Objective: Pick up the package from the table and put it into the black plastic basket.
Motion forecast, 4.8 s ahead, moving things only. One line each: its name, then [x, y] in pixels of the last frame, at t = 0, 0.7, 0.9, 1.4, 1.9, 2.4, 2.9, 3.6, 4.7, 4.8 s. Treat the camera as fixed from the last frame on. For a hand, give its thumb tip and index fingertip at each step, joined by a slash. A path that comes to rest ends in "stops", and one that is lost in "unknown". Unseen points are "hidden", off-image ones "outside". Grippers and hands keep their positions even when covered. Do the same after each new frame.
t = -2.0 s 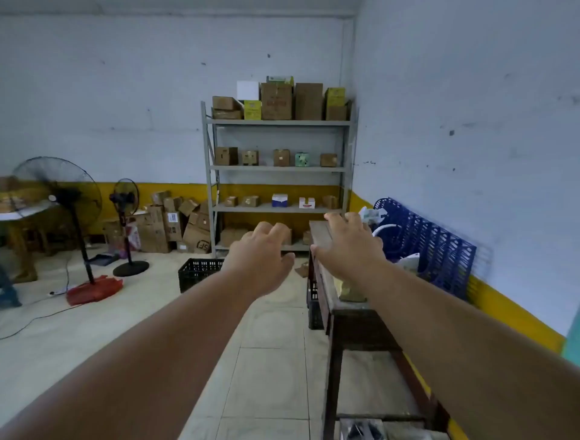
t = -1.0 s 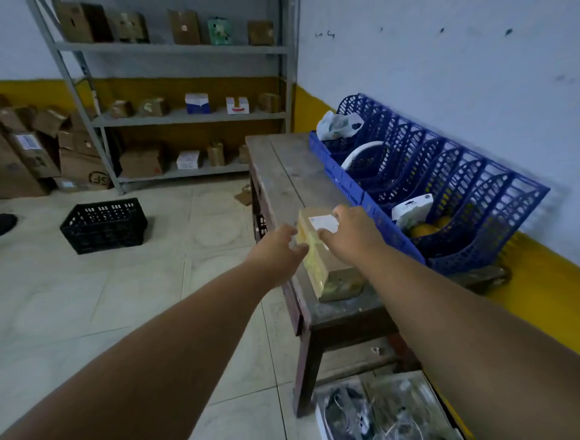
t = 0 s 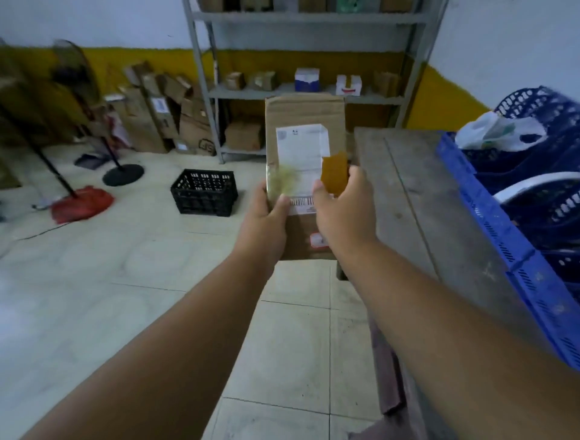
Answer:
cardboard box with yellow tape: [305, 177] [110, 125] [137, 119] [126, 90] [137, 78] [167, 79] [161, 74] [172, 90] [218, 187] [219, 190]
left hand: [283, 193]/[282, 179] [103, 135]/[93, 125] [129, 123]/[121, 117] [118, 92]/[109, 89] [130, 74]/[132, 72] [155, 74]/[157, 79] [155, 72]/[163, 78] [170, 76]/[176, 83] [216, 187]/[218, 186] [215, 190]/[217, 189]
right hand: [319, 174]/[343, 165] [115, 122]/[140, 121] [143, 116]/[158, 114] [132, 90]/[142, 87] [141, 75]/[149, 75] [173, 76]/[176, 78] [169, 62]/[169, 69] [176, 79]/[181, 83] [216, 186]/[223, 182] [216, 190]/[224, 184]

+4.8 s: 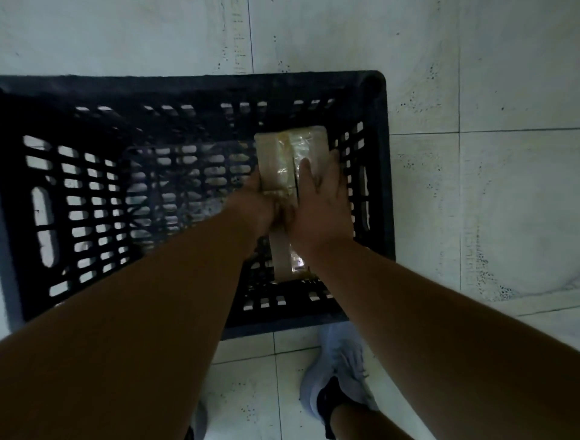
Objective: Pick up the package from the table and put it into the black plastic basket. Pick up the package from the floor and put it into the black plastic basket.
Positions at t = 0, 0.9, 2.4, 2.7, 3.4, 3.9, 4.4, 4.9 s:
cardboard box with yellow tape: [294, 198] [308, 201] stops

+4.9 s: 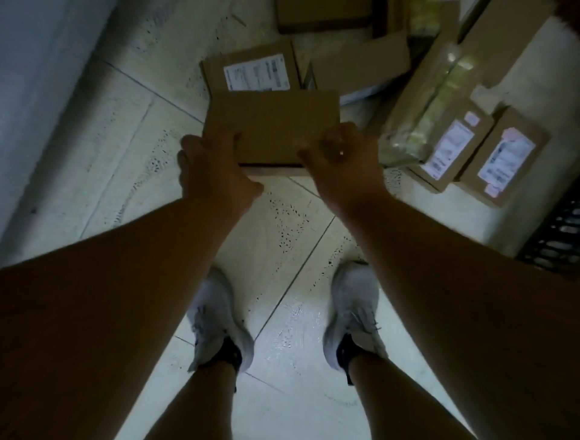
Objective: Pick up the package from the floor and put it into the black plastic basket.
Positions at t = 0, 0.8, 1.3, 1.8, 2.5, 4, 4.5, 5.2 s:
flat cardboard box with white label: [272, 130] hidden hidden hidden hidden outside outside outside

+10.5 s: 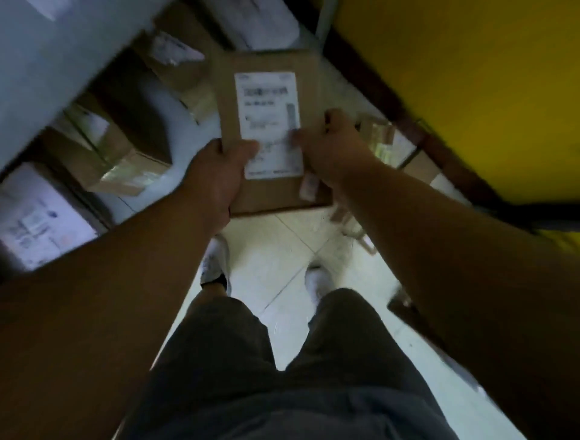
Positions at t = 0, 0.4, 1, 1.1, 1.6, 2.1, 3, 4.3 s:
flat cardboard box with label and red-edged sticker: [270, 132] [169, 281] hidden hidden hidden hidden outside outside
left hand: [257, 142]/[258, 137] [60, 354]/[93, 310] unknown
right hand: [294, 132]/[310, 120] [182, 296]/[216, 220] unknown

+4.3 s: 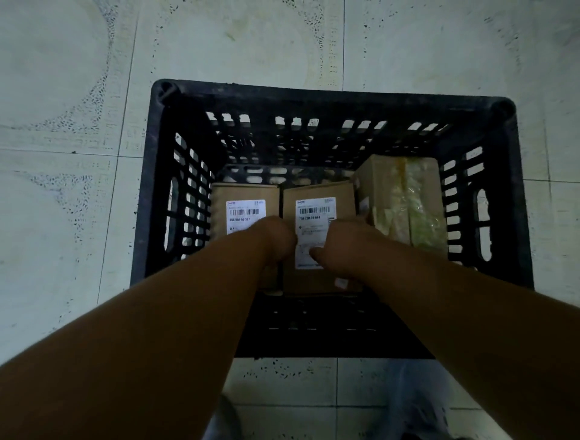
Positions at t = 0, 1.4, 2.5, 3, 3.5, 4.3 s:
left hand: [290, 238]/[286, 243] [280, 217]/[280, 196] unknown
right hand: [304, 253]/[321, 235] [305, 228]/[305, 195] unknown

